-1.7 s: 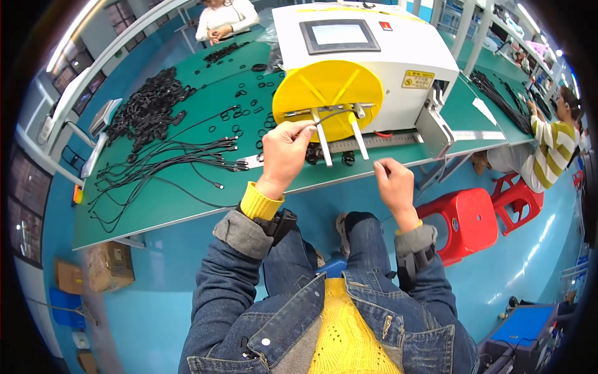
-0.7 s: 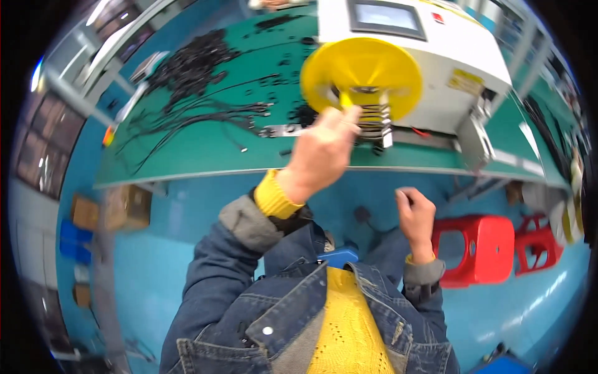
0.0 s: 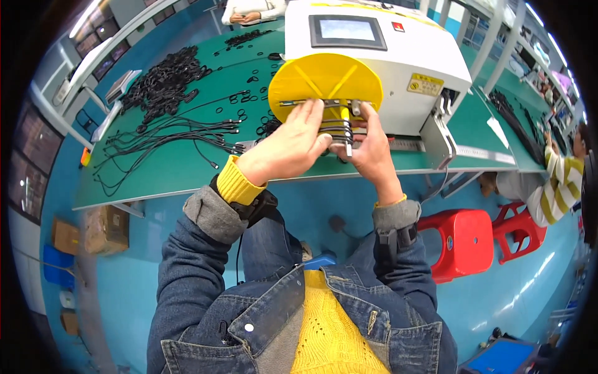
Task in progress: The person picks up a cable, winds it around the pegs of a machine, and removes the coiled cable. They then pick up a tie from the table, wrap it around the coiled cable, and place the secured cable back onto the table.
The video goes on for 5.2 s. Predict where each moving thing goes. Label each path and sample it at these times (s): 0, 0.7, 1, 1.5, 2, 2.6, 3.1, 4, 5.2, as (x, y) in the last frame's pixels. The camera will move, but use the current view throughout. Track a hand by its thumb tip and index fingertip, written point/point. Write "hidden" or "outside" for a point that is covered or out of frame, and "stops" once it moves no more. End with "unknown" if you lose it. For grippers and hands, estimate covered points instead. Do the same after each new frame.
black cable: (335, 127) (368, 143) (341, 202) (348, 217) (348, 228) (319, 238) (300, 219) (301, 236) (307, 223)
left hand: (321, 135)/(314, 102) (348, 163)/(342, 154) (340, 213)/(332, 207) (358, 221)/(355, 227) (355, 251)/(353, 240) (329, 242)/(321, 245) (304, 227)/(297, 238) (309, 254)/(306, 250) (310, 231)/(313, 236)
right hand: (336, 138)/(362, 106) (358, 149)/(368, 138) (340, 201)/(345, 192) (343, 210)/(347, 203) (341, 227)/(335, 217) (325, 229)/(321, 221) (307, 225)/(300, 217) (304, 234)/(307, 231) (318, 221)/(320, 215)

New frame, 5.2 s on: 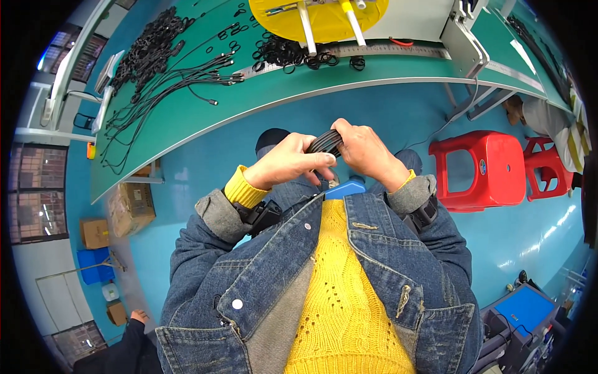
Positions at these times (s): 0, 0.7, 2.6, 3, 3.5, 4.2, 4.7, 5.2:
black cable: (325, 143) (337, 139) (325, 162) (326, 155) (318, 146) (335, 112) (339, 59) (311, 62)
small black ring tie: hidden hidden hidden hidden (355, 61) (370, 54) (364, 65) (383, 66)
left hand: (329, 150)/(334, 157) (340, 147)/(336, 159) (327, 182)/(331, 177) (335, 168)/(323, 175) (331, 161)/(326, 166) (353, 119)/(348, 126) (356, 62)/(355, 70) (323, 67)/(321, 75)
right hand: (338, 140)/(339, 133) (349, 140)/(348, 133) (326, 164)/(330, 159) (330, 160)/(334, 152) (331, 141)/(327, 126) (375, 56)/(373, 53) (368, 62)/(368, 61) (386, 62)/(384, 66)

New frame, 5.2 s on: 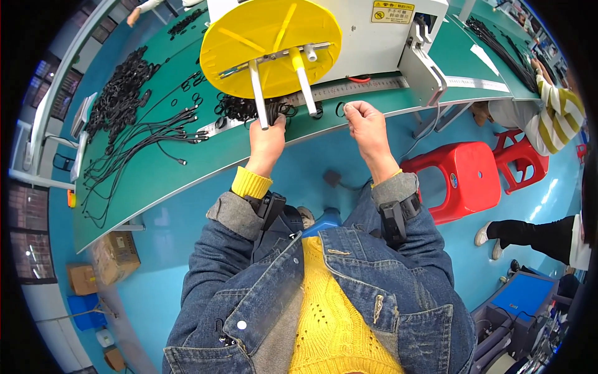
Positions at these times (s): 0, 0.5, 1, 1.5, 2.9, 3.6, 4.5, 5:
black cable: (272, 113) (272, 157) (284, 180) (282, 185) hidden hidden hidden hidden
black cable: hidden hidden hidden hidden (160, 131) (229, 177) (278, 58) (258, 59)
small black ring tie: (342, 109) (297, 166) (305, 174) (290, 180) hidden hidden hidden hidden
left hand: (284, 117)/(283, 124) (289, 163)/(288, 167) (299, 192)/(292, 186) (305, 195)/(291, 168) (165, 127)/(168, 118) (224, 179)/(228, 172) (260, 71)/(262, 63) (237, 71)/(241, 65)
right hand: (345, 105)/(343, 109) (301, 161)/(298, 166) (305, 185)/(300, 166) (294, 195)/(291, 172) (316, 202)/(319, 202) (318, 179)/(314, 158) (332, 73)/(333, 75) (347, 164)/(352, 169)

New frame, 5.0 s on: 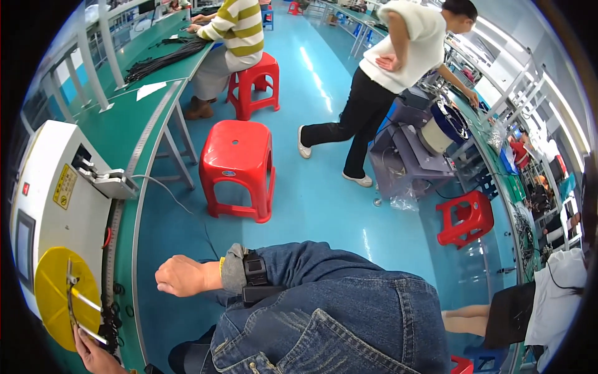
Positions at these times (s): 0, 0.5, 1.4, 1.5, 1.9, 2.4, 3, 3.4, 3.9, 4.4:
black cable: (73, 313) (71, 313) (80, 332) (79, 327) (77, 326) (81, 319) (84, 314) (87, 314) (94, 308) (131, 318)
left hand: (79, 334)/(75, 327) (78, 336)/(77, 333) (89, 340)/(82, 336) (86, 336)/(79, 332) (89, 336)/(80, 333) (98, 346)/(87, 341) (98, 328)/(82, 322) (94, 326)/(70, 328) (95, 322)/(79, 316) (134, 328)/(129, 335)
right hand: (161, 289)/(167, 286) (165, 302)/(173, 297) (177, 299)/(177, 296) (178, 297)/(178, 293) (183, 292)/(184, 289) (180, 294)/(181, 291) (115, 309)/(117, 302) (100, 313)/(83, 281) (105, 319)/(79, 290) (131, 316)/(116, 304)

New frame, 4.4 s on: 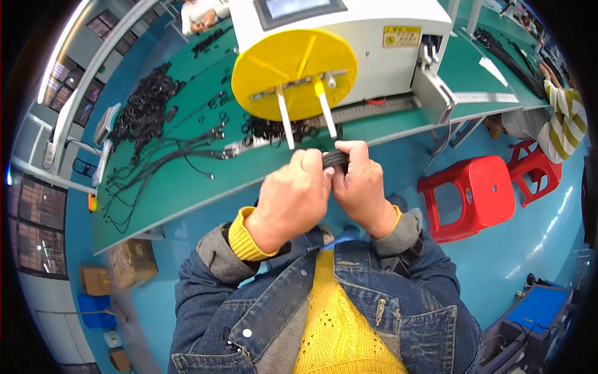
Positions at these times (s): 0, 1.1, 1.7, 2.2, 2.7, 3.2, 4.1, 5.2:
black cable: (335, 161) (331, 205) (324, 212) (328, 201) (310, 205) (297, 184) (322, 198) (318, 220)
small black ring tie: (319, 146) (319, 146) (319, 146) (319, 146) (319, 146) (304, 186) hidden hidden
left hand: (328, 169)/(314, 162) (337, 228)/(329, 225) (331, 214)/(331, 228) (329, 217)/(325, 222) (322, 220)/(318, 222) (305, 188)/(305, 190) (324, 205)/(317, 184) (320, 229)/(314, 230)
right hand: (332, 157)/(339, 137) (327, 208)/(329, 201) (330, 206)/(330, 203) (328, 206)/(327, 202) (324, 197)/(319, 186) (309, 189)/(313, 191) (316, 213)/(313, 182) (308, 214)/(318, 209)

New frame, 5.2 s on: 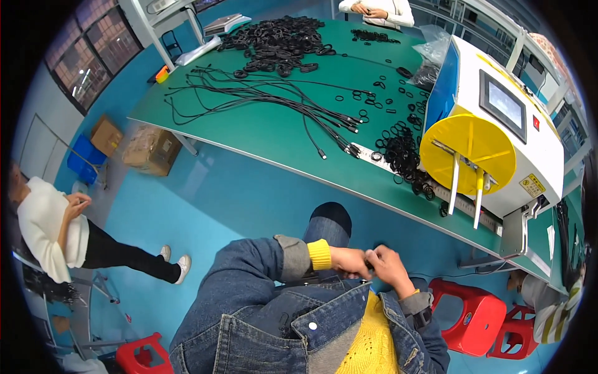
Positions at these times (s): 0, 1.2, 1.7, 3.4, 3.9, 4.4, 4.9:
black cable: (370, 263) (326, 50) (326, 50) hidden hidden hidden hidden
black cable: hidden hidden (281, 107) (466, 167) (459, 163) (456, 176) (462, 190)
left hand: (371, 272)/(365, 269) (304, 129)/(304, 126) (279, 103)/(279, 103) (468, 175)/(467, 169) (449, 166)/(453, 159) (441, 175)/(448, 165) (440, 194)/(448, 182)
right hand: (369, 253)/(376, 254) (377, 271)/(378, 273) (382, 275)/(383, 278) (469, 184)/(471, 190) (467, 231)/(466, 238) (446, 259)/(444, 263) (439, 256)/(439, 260)

